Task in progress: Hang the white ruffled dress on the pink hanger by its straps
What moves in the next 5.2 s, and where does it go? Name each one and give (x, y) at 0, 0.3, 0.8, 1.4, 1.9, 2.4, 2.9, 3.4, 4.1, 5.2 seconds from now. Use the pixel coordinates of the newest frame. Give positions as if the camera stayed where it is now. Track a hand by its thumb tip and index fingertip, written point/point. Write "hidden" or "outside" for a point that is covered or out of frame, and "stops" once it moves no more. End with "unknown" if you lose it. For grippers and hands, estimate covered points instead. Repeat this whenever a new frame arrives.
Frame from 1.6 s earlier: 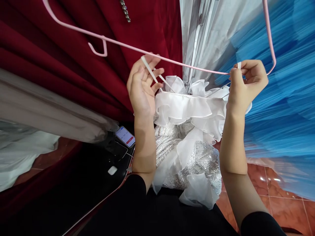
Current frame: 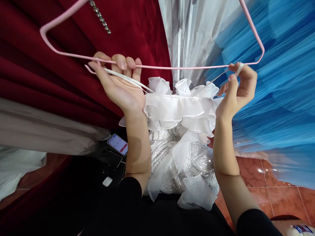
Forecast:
pink plastic hanger: (165, 68) (176, 74) (170, 73) (176, 75) (182, 77) (184, 77) (173, 76) (173, 77) (167, 77) (169, 78)
white ruffled sequin dress: (180, 134) (185, 135) (180, 137) (177, 138) (179, 139) (174, 141) (177, 139) stops
left hand: (85, 56)/(108, 62) (83, 63)/(120, 63) (98, 58)/(116, 65) (100, 84)/(118, 80) (138, 93)/(136, 92) (83, 96)/(87, 91) (143, 80)/(154, 76) (121, 62)/(150, 76) (124, 65)/(149, 78) (122, 64)/(150, 79)

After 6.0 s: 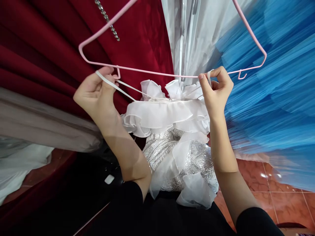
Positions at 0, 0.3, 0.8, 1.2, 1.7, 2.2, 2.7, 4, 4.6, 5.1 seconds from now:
pink plastic hanger: (181, 77) (174, 77) (176, 77) (173, 74) (172, 76) (172, 76) (175, 75) (182, 76) (171, 75) (169, 78)
white ruffled sequin dress: (177, 138) (177, 137) (181, 137) (180, 136) (180, 138) (179, 138) (177, 137) (183, 133) (180, 134) (177, 136)
left hand: (112, 77)/(106, 72) (120, 75)/(103, 74) (173, 84)/(171, 79) (158, 68)/(168, 74) (158, 71)/(165, 78) (150, 80)/(160, 76) (133, 83)/(137, 88) (106, 71)/(103, 66) (152, 75)/(156, 66) (143, 71)/(156, 71)
right hand: (200, 75)/(204, 81) (198, 75)/(203, 83) (199, 76)/(202, 82) (224, 90)/(231, 77) (239, 82)/(243, 83) (193, 86)/(191, 76) (200, 79)/(195, 78) (201, 79)/(195, 79) (195, 79)/(191, 78) (226, 85)/(235, 82)

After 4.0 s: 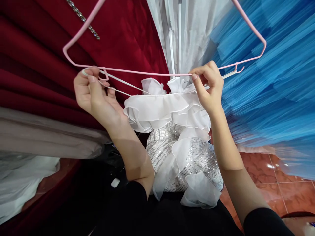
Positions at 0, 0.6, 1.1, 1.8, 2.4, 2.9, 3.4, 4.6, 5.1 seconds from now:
pink plastic hanger: (172, 75) (161, 75) (158, 78) (165, 79) (167, 79) (170, 72) (169, 74) (172, 76) (166, 77)
white ruffled sequin dress: (180, 134) (176, 136) (173, 138) (178, 138) (179, 134) (175, 135) (178, 135) stops
left hand: (91, 77)/(87, 72) (139, 77)/(143, 67) (129, 73)/(143, 72) (131, 70)/(143, 72) (138, 76)/(146, 70) (97, 85)/(83, 80) unknown
right hand: (193, 76)/(188, 76) (186, 77)/(182, 76) (221, 79)/(230, 74) (260, 82)/(251, 82) (195, 74)/(197, 79) (194, 72)/(197, 78) (196, 74)/(198, 79) (255, 76)/(258, 64) (250, 72)/(247, 70)

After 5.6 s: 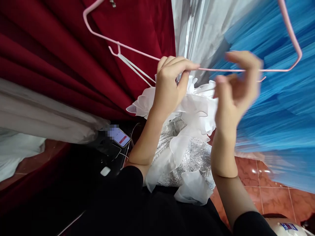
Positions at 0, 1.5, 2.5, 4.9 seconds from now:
white ruffled sequin dress: (183, 134) (177, 128) (180, 132) (173, 134)
left hand: (190, 70)/(203, 72) (82, 67)/(70, 39) (160, 60)/(172, 56) (145, 50)/(155, 60)
right hand: (220, 79)/(224, 64) (200, 72)/(199, 73) (199, 68)/(198, 69) (204, 191)/(182, 230)

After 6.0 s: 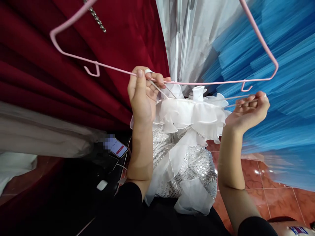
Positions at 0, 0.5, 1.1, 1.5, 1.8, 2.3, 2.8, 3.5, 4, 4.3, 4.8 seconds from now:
pink plastic hanger: (172, 82) (182, 84) (184, 78) (183, 80) (181, 82) (170, 80) (165, 82) (176, 80) (181, 79) (182, 80) (173, 81)
white ruffled sequin dress: (181, 141) (178, 146) (174, 144) (175, 145) (176, 145) (179, 144) (176, 143) (174, 143) (172, 143) (172, 139) (177, 145)
left hand: (139, 66)/(151, 75) (156, 74)/(164, 81) (104, 86)/(98, 79) (110, 95)/(102, 96) (153, 75)/(164, 73) (141, 61)/(146, 66) (142, 64)/(143, 67) (132, 90)/(124, 84) (96, 81)/(107, 85) (85, 81)/(89, 77) (140, 67)/(157, 74)
right hand: (267, 95)/(257, 94) (188, 80)/(183, 83) (191, 77)/(189, 81) (188, 80)/(185, 84) (188, 83)/(184, 84) (242, 96)/(249, 88) (218, 87)/(217, 78) (188, 86)/(184, 80) (193, 78)/(193, 81) (192, 78)/(193, 82) (198, 85)/(198, 75)

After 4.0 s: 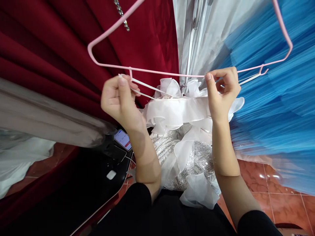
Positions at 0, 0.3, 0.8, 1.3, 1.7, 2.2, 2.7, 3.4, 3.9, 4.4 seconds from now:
pink plastic hanger: (196, 76) (197, 77) (190, 77) (187, 76) (183, 76) (186, 75) (185, 77) (184, 74) (188, 76) (188, 76)
white ruffled sequin dress: (185, 138) (184, 134) (190, 139) (192, 137) (188, 134) (191, 136) (184, 138) (179, 137) (185, 138) (189, 137)
left hand: (120, 75)/(129, 79) (108, 76)/(111, 72) (161, 63)/(176, 70) (159, 61)/(170, 68) (154, 59)/(165, 67) (158, 59)/(171, 66) (162, 72)/(169, 71) (107, 65)/(110, 63) (164, 69)/(171, 68) (167, 63)/(173, 72)
right hand: (208, 75)/(207, 78) (208, 75)/(207, 79) (214, 82)/(215, 72) (257, 84)/(254, 81) (261, 86)/(262, 74) (274, 97)/(264, 96) (205, 79)/(206, 81) (205, 78)/(205, 81) (205, 82)/(205, 82) (243, 94)/(250, 78)

